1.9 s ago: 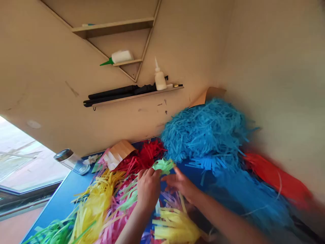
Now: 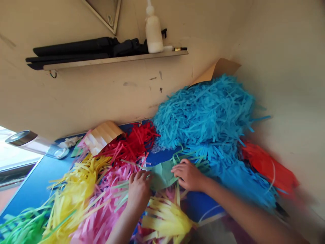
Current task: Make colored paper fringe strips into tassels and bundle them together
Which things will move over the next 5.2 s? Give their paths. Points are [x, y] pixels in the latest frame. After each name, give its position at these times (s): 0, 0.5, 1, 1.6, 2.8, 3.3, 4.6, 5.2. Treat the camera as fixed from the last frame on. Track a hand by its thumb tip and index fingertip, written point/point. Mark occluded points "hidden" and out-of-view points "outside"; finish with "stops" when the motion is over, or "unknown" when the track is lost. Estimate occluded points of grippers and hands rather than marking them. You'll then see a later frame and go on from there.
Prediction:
light green paper fringe tassel: [161, 175] [164, 172] [165, 174] [164, 173] [163, 170] stops
left hand: [146, 188]/[155, 177] [161, 182]/[164, 178] [157, 174]/[155, 178] [157, 175]/[154, 179] [155, 176]/[156, 177] [155, 172]/[153, 177] [154, 174]/[155, 176] [155, 172]/[157, 171]
right hand: [180, 179]/[176, 180] [178, 170]/[176, 170] [173, 166]/[175, 168] [173, 165]/[175, 168] [172, 167]/[173, 168] [171, 163]/[174, 164] [174, 165]/[176, 165] [174, 161]/[175, 159]

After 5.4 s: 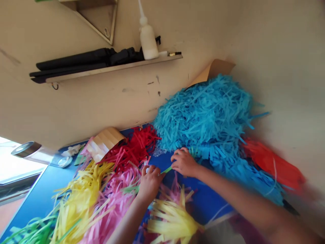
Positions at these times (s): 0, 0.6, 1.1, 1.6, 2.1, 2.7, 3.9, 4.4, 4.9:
light green paper fringe tassel: [167, 171] [164, 172] [167, 171] [168, 169] [165, 167] [168, 212] [160, 219] [168, 218] [163, 210]
left hand: [162, 176]/[167, 175] [163, 173]/[165, 174] [158, 175]/[158, 176] [162, 175]/[168, 171] [162, 169]/[164, 173] [152, 195]/[153, 193] [157, 192]/[157, 193] [168, 193]/[170, 194] [168, 197]/[168, 194]
right hand: [173, 167]/[173, 168] [167, 170]/[167, 169] [174, 165]/[176, 166] [174, 164]/[175, 164] [166, 168]/[168, 170] [151, 193]/[156, 187] [165, 176]/[164, 172] [173, 190]/[175, 186] [176, 190]/[176, 186]

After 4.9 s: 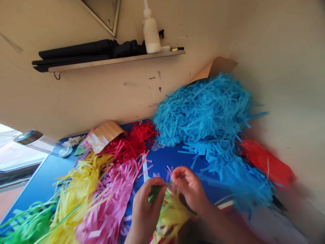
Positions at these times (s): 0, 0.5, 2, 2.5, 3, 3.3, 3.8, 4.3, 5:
light green paper fringe tassel: [158, 198] [162, 196] hidden hidden [173, 211] [167, 225] [168, 230] [169, 242] hidden
white string: [268, 166] [268, 166] [263, 178] [224, 186] [194, 175] [183, 180] [192, 180] [197, 182] hidden
left hand: [164, 186]/[164, 184] [169, 186]/[171, 188] unknown
right hand: [171, 180]/[172, 177] [174, 182]/[173, 185] [275, 152]/[272, 157] [189, 181]/[184, 183] [197, 153]/[194, 158] [176, 189]/[172, 192] [172, 195]/[171, 202] [172, 204]/[168, 206] unknown

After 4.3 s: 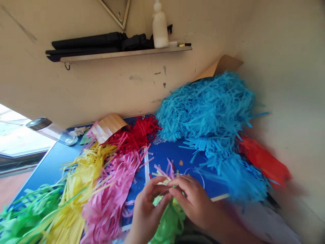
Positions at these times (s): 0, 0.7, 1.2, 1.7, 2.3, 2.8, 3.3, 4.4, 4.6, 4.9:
light green paper fringe tassel: [168, 220] outside outside outside hidden outside outside [237, 217] [256, 215] outside
bunch of multicolored paper tassels: [175, 196] [175, 196] [179, 230] [189, 229] outside outside [179, 240] [213, 213] [214, 212] [196, 204]
white string: [196, 172] hidden hidden hidden hidden hidden outside outside outside outside
left hand: [170, 193]/[167, 185] outside outside outside outside outside outside outside outside outside

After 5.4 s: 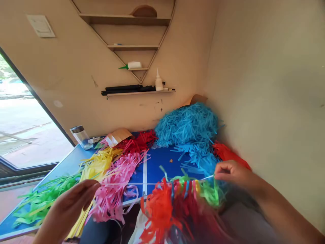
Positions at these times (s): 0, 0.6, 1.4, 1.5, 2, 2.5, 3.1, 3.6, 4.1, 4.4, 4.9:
light green paper fringe tassel: [209, 192] [189, 198] [177, 185] [176, 181] [208, 199] [202, 188] [167, 174] [159, 222] [156, 225] [162, 226] hidden
bunch of multicolored paper tassels: [173, 207] [171, 220] [173, 225] [173, 225] [184, 208] [180, 200] [172, 193] [183, 218] [180, 219] [182, 217] [111, 184]
white string: [132, 184] [173, 183] [244, 185] [230, 185] [170, 186] [164, 174] [185, 178] hidden hidden hidden [186, 178]
left hand: [102, 183]/[100, 184] [176, 185]/[176, 185] [182, 198]/[182, 205] [182, 197]/[182, 205] [170, 187]/[171, 191] [163, 170]/[162, 172] [187, 214]/[191, 212] [187, 202]/[185, 189] [182, 197]/[182, 191] [183, 194]/[181, 194] unknown
right hand: [209, 174]/[213, 177] [173, 179]/[181, 185] [202, 194]/[195, 183] [188, 202]/[184, 200] [202, 187]/[203, 193] [200, 175]/[199, 179] [187, 177]/[188, 182] [189, 186]/[189, 189] [182, 190]/[182, 193] [181, 189]/[181, 193] [242, 177]/[239, 179]

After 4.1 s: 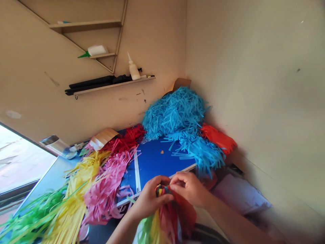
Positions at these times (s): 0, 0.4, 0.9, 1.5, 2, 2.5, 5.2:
light green paper fringe tassel: [145, 229] [151, 230] hidden hidden [155, 222] [165, 190] [129, 171]
bunch of multicolored paper tassels: [170, 216] [171, 214] [90, 200] [131, 216] [161, 199] [174, 184] [133, 172]
white string: hidden hidden [175, 170] hidden hidden hidden [147, 168]
right hand: [170, 186]/[170, 189] [168, 186]/[168, 190] [228, 159]/[226, 161] [170, 214]/[160, 180] [156, 219]/[148, 171] [166, 177]/[165, 172] [155, 174]/[150, 175]

